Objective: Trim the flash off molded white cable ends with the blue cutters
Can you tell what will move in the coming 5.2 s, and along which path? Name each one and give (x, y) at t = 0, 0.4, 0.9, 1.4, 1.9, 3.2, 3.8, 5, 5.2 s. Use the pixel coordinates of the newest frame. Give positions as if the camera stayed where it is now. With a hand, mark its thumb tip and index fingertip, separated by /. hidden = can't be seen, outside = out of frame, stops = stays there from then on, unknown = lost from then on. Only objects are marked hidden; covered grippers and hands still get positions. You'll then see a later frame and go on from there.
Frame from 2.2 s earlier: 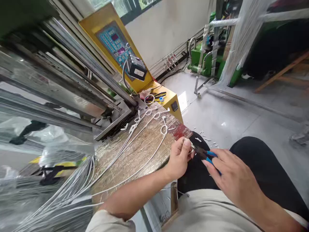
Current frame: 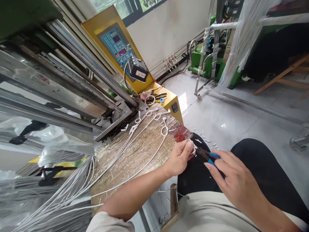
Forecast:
blue-handled cutters: (209, 157) (207, 156) (205, 158) (207, 155) (207, 160) (208, 161) (209, 158) (216, 156) (231, 153)
white cable with molded end: (192, 146) (190, 144) (192, 144) (192, 143) (192, 143) (194, 142) (193, 141) (203, 143) (207, 156)
left hand: (193, 141)/(188, 153) (191, 142)/(188, 154) (193, 141)/(190, 154) (192, 141)/(190, 153) (197, 146)/(191, 156) (198, 146)/(191, 155) (195, 143)/(191, 153) (204, 148)/(203, 152) (204, 157)/(205, 162)
right hand: (209, 165)/(213, 169) (205, 163)/(210, 167) (206, 162)/(212, 177) (205, 161)/(210, 166) (208, 164)/(213, 179) (208, 164)/(217, 180) (207, 163)/(214, 172) (218, 163)/(221, 175) (225, 158)/(226, 165)

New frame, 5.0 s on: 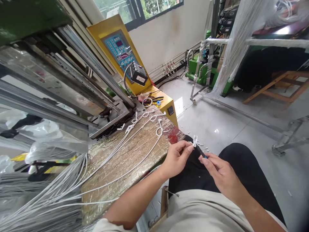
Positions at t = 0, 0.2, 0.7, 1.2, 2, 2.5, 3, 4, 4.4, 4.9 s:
blue-handled cutters: (204, 155) (216, 153) (204, 165) (207, 167) (206, 165) (206, 171) (207, 167) (203, 160) stops
white cable with molded end: (193, 143) (195, 155) (191, 162) (189, 159) (191, 160) (191, 155) (193, 152) (188, 152) stops
left hand: (193, 147)/(192, 151) (192, 155)/(193, 160) (189, 154)/(188, 164) (187, 156)/(186, 163) (197, 164)/(189, 162) (191, 158)/(192, 159) (190, 158)/(192, 158) (186, 150)/(187, 156) (188, 151)/(188, 157) (188, 148)/(187, 157)
right hand: (204, 161)/(207, 172) (210, 157)/(212, 163) (198, 169)/(197, 168) (206, 172)/(214, 177) (206, 171)/(213, 180) (207, 167)/(210, 186) (211, 160)/(221, 184) (202, 165)/(212, 176) (204, 165)/(211, 171) (202, 163)/(207, 167)

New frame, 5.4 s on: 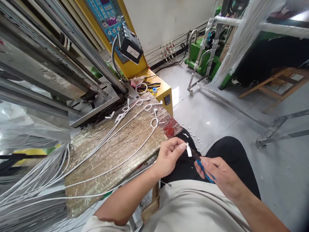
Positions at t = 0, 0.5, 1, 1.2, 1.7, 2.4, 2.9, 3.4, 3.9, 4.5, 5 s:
blue-handled cutters: (199, 163) (202, 159) (201, 168) (200, 167) (201, 162) (199, 163) (205, 159) (206, 161) (204, 158) (206, 159) (209, 162)
white cable with molded end: (188, 148) (185, 147) (185, 152) (185, 150) (185, 148) (187, 149) (192, 145) (192, 147) (188, 142) (190, 142) (193, 145)
left hand: (186, 144)/(185, 151) (190, 149)/(183, 157) (185, 152)/(184, 159) (184, 152)/(176, 161) (180, 151)/(183, 152) (182, 150)/(184, 146) (187, 151)/(189, 144) (193, 153)/(192, 151) (189, 140)/(189, 145) (191, 139)/(189, 147) (196, 141)/(192, 152)
right hand: (201, 158)/(200, 175) (200, 163)/(207, 172) (203, 162)/(212, 184) (204, 162)/(217, 184) (196, 169)/(204, 178) (200, 163)/(206, 181) (209, 160)/(217, 179) (204, 166)/(213, 180) (201, 164)/(206, 168) (204, 164)/(208, 168) (210, 165)/(213, 174)

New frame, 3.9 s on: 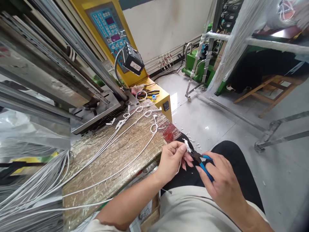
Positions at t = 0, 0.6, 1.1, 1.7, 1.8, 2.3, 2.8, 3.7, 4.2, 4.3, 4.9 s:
blue-handled cutters: (203, 162) (205, 163) (208, 165) (225, 184) (253, 176) (228, 159) (218, 154) (212, 152) (215, 151) (214, 150) (210, 153)
white cable with molded end: (187, 146) (189, 146) (192, 149) (201, 162) (196, 171) (211, 152) (203, 152) (198, 142) (196, 138) stops
left hand: (187, 144)/(188, 149) (189, 143)/(188, 151) (194, 145)/(191, 156) (208, 164)/(192, 168) (202, 178)/(188, 178) (215, 148)/(212, 154) (205, 147)/(205, 159) (201, 141)/(201, 145) (198, 138)/(199, 143) stops
right hand: (200, 168)/(205, 171) (203, 168)/(207, 172) (209, 169)/(212, 178) (231, 186)/(234, 205) (278, 177)/(280, 197) (218, 163)/(218, 157) (209, 152)/(209, 153) (209, 158)/(213, 164) (213, 156)/(218, 169) (211, 155)/(217, 164) (207, 158)/(214, 166)

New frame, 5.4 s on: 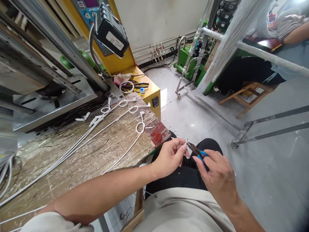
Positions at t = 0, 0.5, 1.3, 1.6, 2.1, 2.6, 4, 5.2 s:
blue-handled cutters: (200, 155) (198, 162) (200, 157) (200, 158) (199, 163) (204, 172) (205, 162) (214, 159)
white cable with molded end: (186, 144) (184, 150) (185, 149) (184, 150) (184, 154) (192, 160) (193, 153) (197, 154)
left hand: (189, 144)/(189, 148) (189, 142)/(186, 151) (189, 141)/(189, 150) (188, 142)/(185, 154) (189, 146)/(185, 156) (199, 151)/(191, 162) (197, 153)/(195, 160) (199, 153)/(197, 163)
right hand: (196, 158)/(203, 165) (196, 169)/(203, 174) (196, 161)/(205, 169) (196, 163)/(204, 168) (198, 166)/(206, 173) (204, 177)/(211, 188) (201, 165)/(207, 174) (202, 161)/(204, 161)

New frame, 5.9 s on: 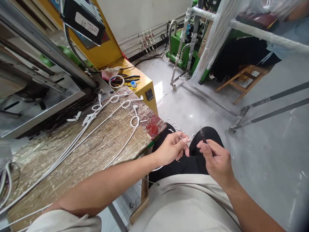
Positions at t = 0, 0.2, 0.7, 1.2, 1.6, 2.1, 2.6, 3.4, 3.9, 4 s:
blue-handled cutters: (205, 142) (200, 147) (198, 146) (197, 147) (209, 156) (202, 146) (202, 147) (204, 144) (191, 141) (182, 140)
white cable with molded end: (188, 140) (187, 139) (186, 138) (185, 138) (191, 138) (190, 138) (190, 137) (195, 149) (178, 145) (177, 144)
left hand: (193, 137)/(189, 142) (190, 135)/(187, 139) (188, 136)/(186, 138) (188, 136)/(185, 139) (192, 137)/(190, 143) (192, 135)/(189, 141) (192, 136)/(189, 140) (199, 150)/(197, 150) (174, 149)/(177, 149) (171, 152)/(174, 152)
right hand: (200, 145)/(201, 152) (196, 152)/(202, 158) (194, 150)/(200, 155) (194, 151)/(201, 159) (211, 152)/(218, 171) (196, 148)/(204, 156) (197, 149)/(204, 157) (200, 142)/(195, 143) (192, 145)/(186, 145) (180, 143)/(177, 143)

